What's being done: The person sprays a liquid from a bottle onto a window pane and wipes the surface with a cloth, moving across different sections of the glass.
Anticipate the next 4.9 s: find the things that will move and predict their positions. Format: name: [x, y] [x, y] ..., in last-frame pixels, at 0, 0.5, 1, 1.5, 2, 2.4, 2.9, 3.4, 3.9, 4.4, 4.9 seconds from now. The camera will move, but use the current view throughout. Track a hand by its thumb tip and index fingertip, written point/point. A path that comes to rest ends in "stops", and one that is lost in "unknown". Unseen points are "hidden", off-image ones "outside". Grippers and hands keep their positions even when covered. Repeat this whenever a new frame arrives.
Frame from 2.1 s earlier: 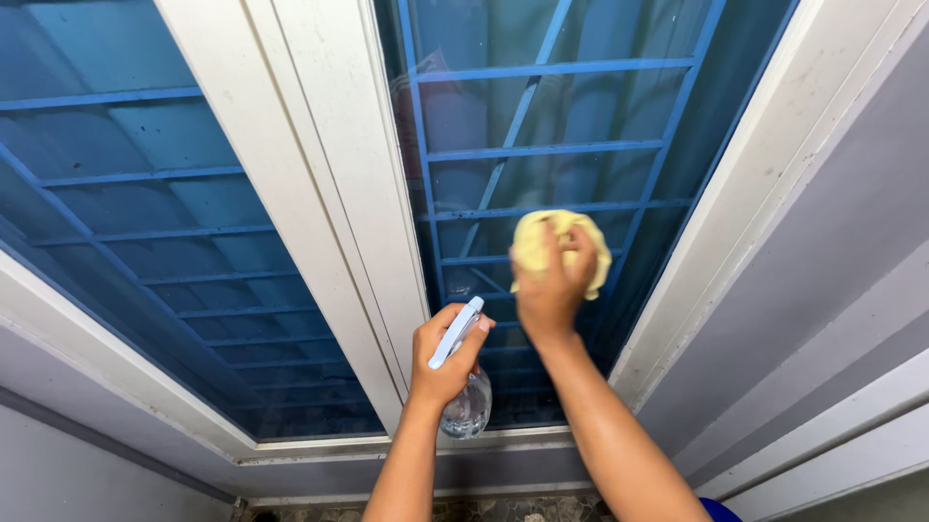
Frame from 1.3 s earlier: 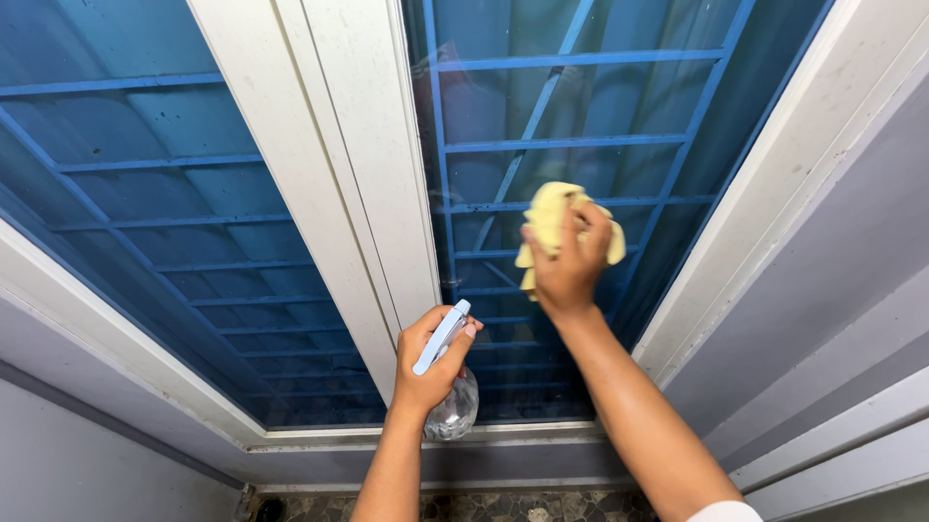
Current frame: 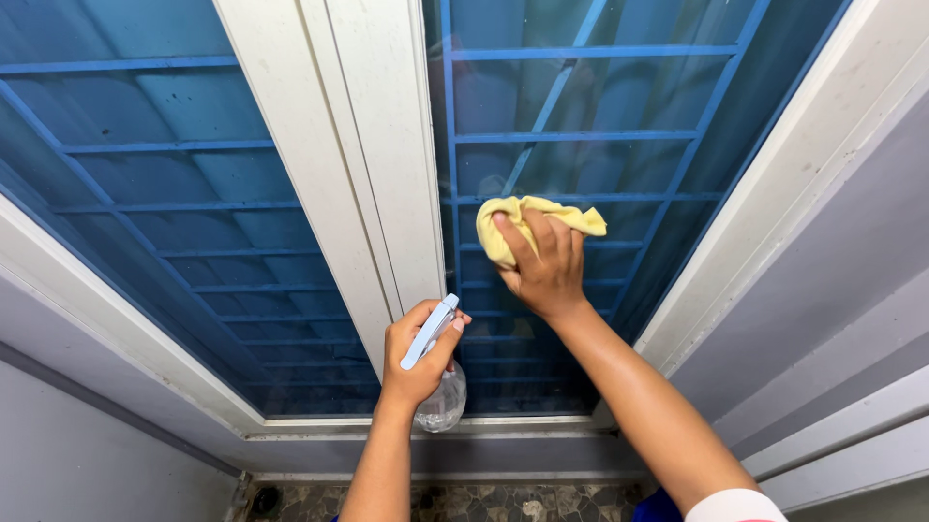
clear spray bottle with blue trigger head: [438, 376] [439, 384] [433, 384] [438, 389] [441, 387] [435, 383] [445, 376] [470, 370] [491, 362] [490, 363] [507, 365]
yellow cleaning cloth: [530, 226] [623, 236] [479, 213] [584, 259] [527, 246] [515, 283] [561, 273] [631, 269] [616, 295] [651, 263] [678, 262]
left hand: [459, 321]/[461, 317] [462, 329]/[464, 327] [452, 330]/[455, 325] [462, 334]/[465, 336] [464, 335]/[466, 334] [464, 335]/[466, 332] [477, 332]/[480, 326] [507, 328]/[510, 328] [530, 324]/[532, 321] [526, 322]/[528, 317] [545, 321]/[547, 322]
right hand: [497, 249]/[499, 217] [591, 243]/[628, 212] [460, 242]/[455, 206] [573, 281]/[575, 245] [501, 263]/[517, 231] [502, 300]/[497, 278] [551, 290]/[550, 263] [615, 268]/[655, 246] [607, 310]/[615, 272] [633, 266]/[670, 236] [665, 262]/[704, 232]

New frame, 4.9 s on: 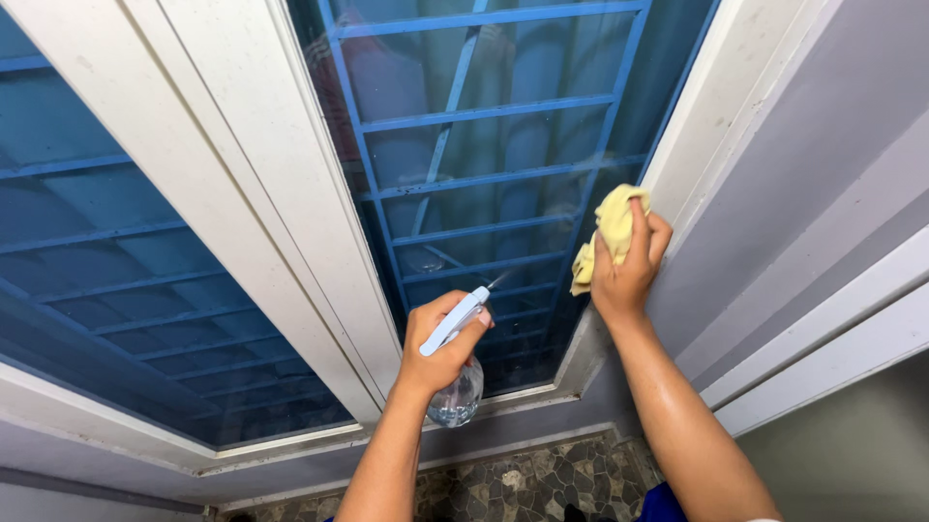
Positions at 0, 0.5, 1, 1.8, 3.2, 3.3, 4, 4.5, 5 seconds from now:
clear spray bottle with blue trigger head: [454, 368] [438, 377] [419, 381] [427, 382] [418, 401] [417, 402] [414, 403] [403, 408] [394, 417]
yellow cleaning cloth: [611, 232] [515, 253] [594, 211] [586, 232] [562, 222] [526, 219] [546, 260] [497, 220] [472, 278]
left hand: [486, 316]/[489, 316] [462, 322]/[465, 321] [442, 326]/[446, 322] [450, 329]/[453, 325] [436, 347]/[441, 341] [436, 348]/[439, 344] [432, 349]/[435, 344] [421, 353]/[425, 347] [411, 360]/[414, 356]
right hand: [599, 233]/[631, 200] [508, 270]/[514, 233] [578, 207]/[618, 176] [579, 241]/[599, 201] [545, 223]/[584, 188] [506, 235]/[536, 197] [546, 272]/[546, 239] [478, 242]/[501, 204] [478, 294]/[460, 270]

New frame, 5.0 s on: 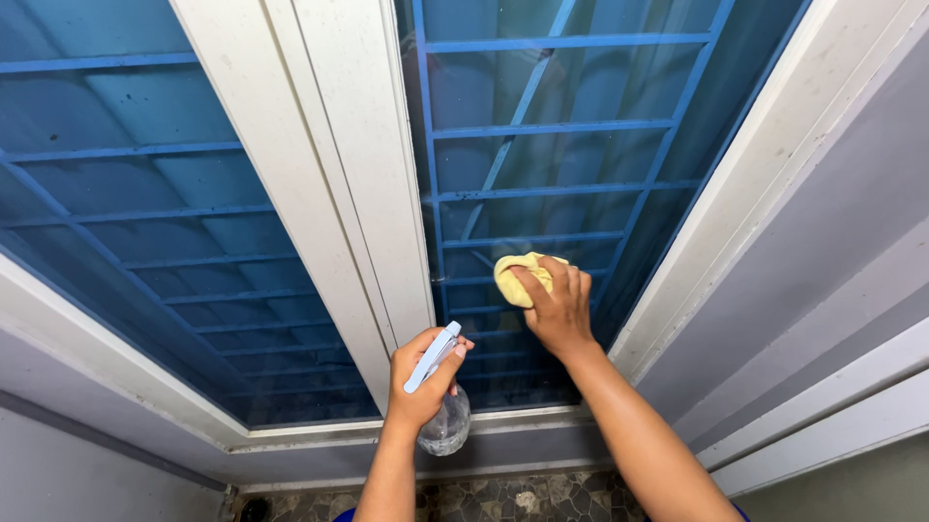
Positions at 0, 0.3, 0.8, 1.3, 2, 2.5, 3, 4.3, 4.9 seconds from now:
clear spray bottle with blue trigger head: [441, 399] [431, 401] [419, 397] [421, 402] [422, 403] [423, 403] [432, 400] [471, 421] [484, 458]
yellow cleaning cloth: [524, 278] [570, 260] [465, 240] [500, 272] [517, 206] [468, 267] [604, 254] [580, 344] [599, 387]
left hand: [462, 347]/[464, 344] [450, 348]/[454, 344] [435, 345]/[439, 340] [438, 348]/[442, 343] [440, 347]/[444, 347] [440, 349]/[444, 346] [450, 348]/[454, 345] [496, 371]/[498, 368] [519, 407]/[522, 405]
right hand: [527, 295]/[514, 269] [567, 278]/[572, 240] [461, 259]/[451, 229] [509, 292]/[489, 264] [502, 234]/[521, 185] [477, 282]/[457, 257] [597, 256]/[624, 224] [595, 327]/[612, 301] [624, 363]/[616, 343]

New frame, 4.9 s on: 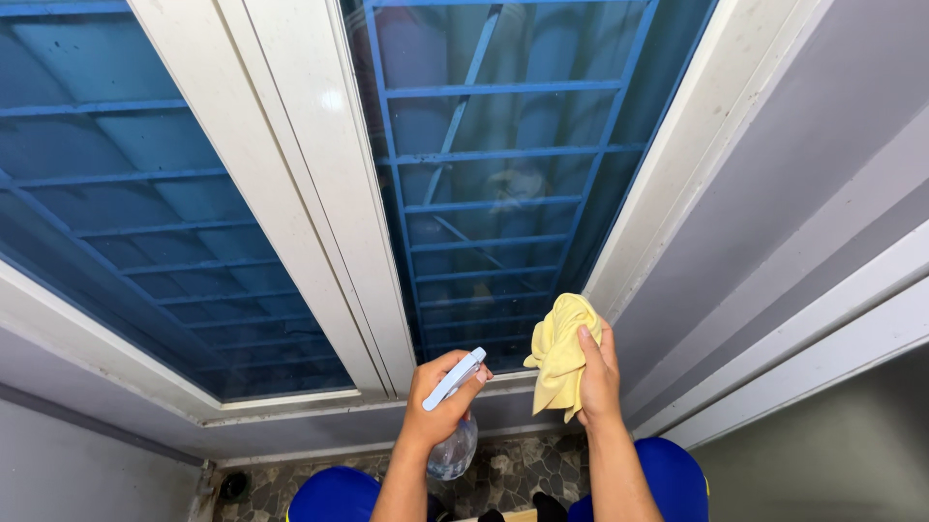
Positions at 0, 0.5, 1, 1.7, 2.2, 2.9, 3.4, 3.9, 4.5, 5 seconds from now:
clear spray bottle with blue trigger head: [451, 422] [460, 424] [472, 392] [478, 355] [465, 340] [456, 343] [458, 344] [455, 345] stops
yellow cleaning cloth: [563, 352] [587, 357] [596, 343] [616, 303] [630, 234] [584, 254] [607, 198] [596, 233] [579, 244] [551, 190]
left hand: [485, 372]/[488, 371] [487, 373]/[490, 377] [497, 334]/[497, 337] [510, 303]/[509, 301] [497, 291]/[496, 288] [487, 298]/[487, 294] [491, 297]/[491, 295] [485, 297]/[487, 296] [484, 301]/[487, 300] [480, 304]/[482, 301]
right hand: [585, 327]/[579, 310] [598, 351]/[611, 315] [592, 344]/[614, 304] [609, 303]/[633, 276] [617, 235]/[665, 210] [572, 257]/[606, 241] [588, 199]/[631, 182] [584, 229]/[620, 214] [569, 251]/[591, 228] [533, 205]/[563, 175]

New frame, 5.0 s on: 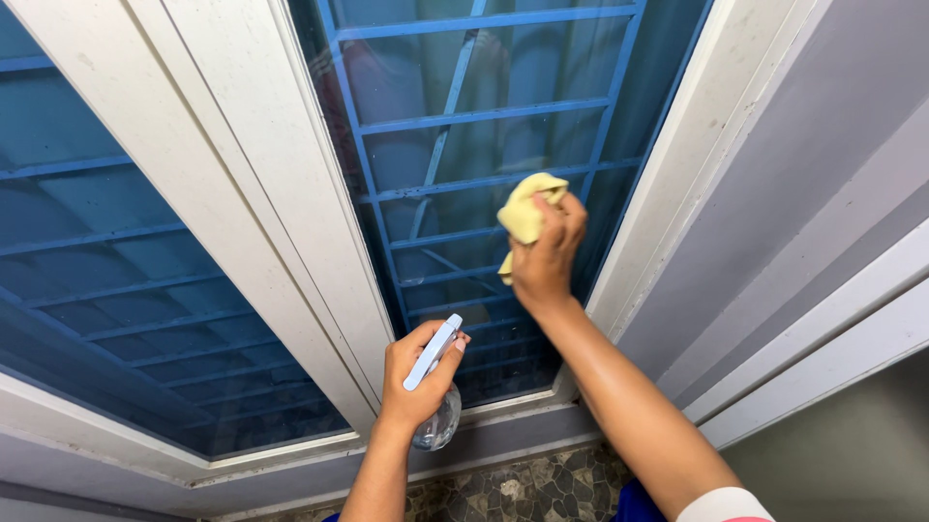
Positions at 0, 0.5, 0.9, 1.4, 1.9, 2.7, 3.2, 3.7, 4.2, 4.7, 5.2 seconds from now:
clear spray bottle with blue trigger head: [433, 393] [435, 393] [448, 377] [472, 342] [481, 306] [458, 320] [429, 320] [439, 320] [457, 291] [433, 335] [422, 388]
yellow cleaning cloth: [528, 213] [554, 263] [610, 196] [596, 244] [604, 185] [578, 192] [635, 129] [585, 186] [602, 147] [587, 219] [513, 277]
left hand: [462, 342]/[464, 337] [465, 340]/[467, 336] [482, 326]/[484, 323] [510, 292]/[513, 288] [521, 249]/[522, 249] [494, 258]/[497, 258] [463, 257]/[466, 255] [472, 256]/[474, 254] [499, 221]/[500, 221] [462, 270]/[465, 267] [447, 330]/[450, 326]
right hand: [512, 230]/[539, 198] [545, 276]/[562, 248] [595, 196]/[632, 174] [583, 243]/[611, 221] [592, 188]/[628, 159] [570, 210]/[594, 172] [614, 132]/[659, 98] [594, 207]/[593, 168] [591, 160]/[618, 119] [576, 225]/[599, 193] [521, 296]/[517, 264]

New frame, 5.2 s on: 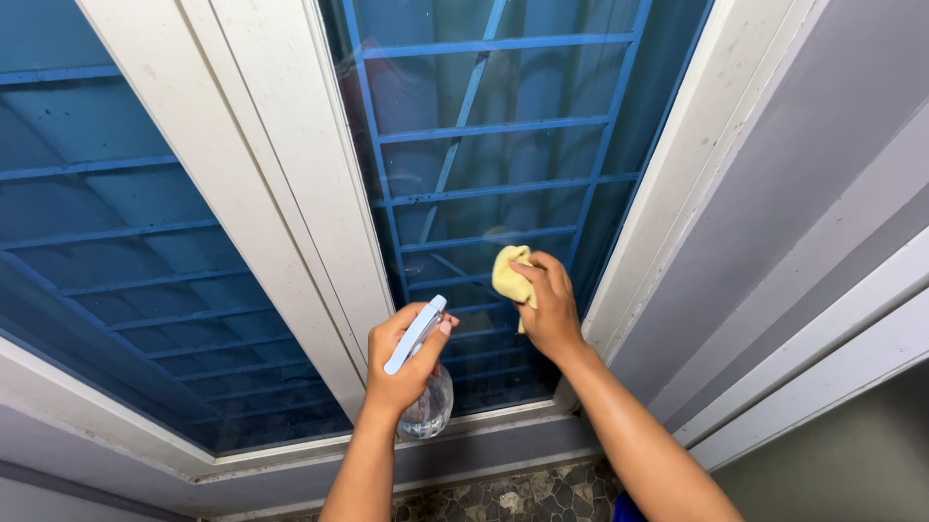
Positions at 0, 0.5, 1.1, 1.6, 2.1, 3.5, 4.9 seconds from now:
clear spray bottle with blue trigger head: [421, 378] [418, 423] [417, 420] [403, 405] [401, 392] [387, 393] [389, 393]
yellow cleaning cloth: [514, 278] [541, 347] [544, 326] [589, 265] [501, 262] [532, 270] [463, 244]
left hand: [447, 323]/[450, 320] [441, 364]/[445, 370] [439, 362]/[444, 364] [425, 349]/[431, 349] [427, 341]/[431, 340] [406, 342]/[411, 341] [405, 344]/[410, 340]
right hand: [522, 297]/[518, 265] [536, 343]/[555, 321] [537, 325]/[560, 301] [577, 267]/[604, 240] [491, 282]/[497, 250] [535, 284]/[531, 256] [458, 265]/[461, 231]

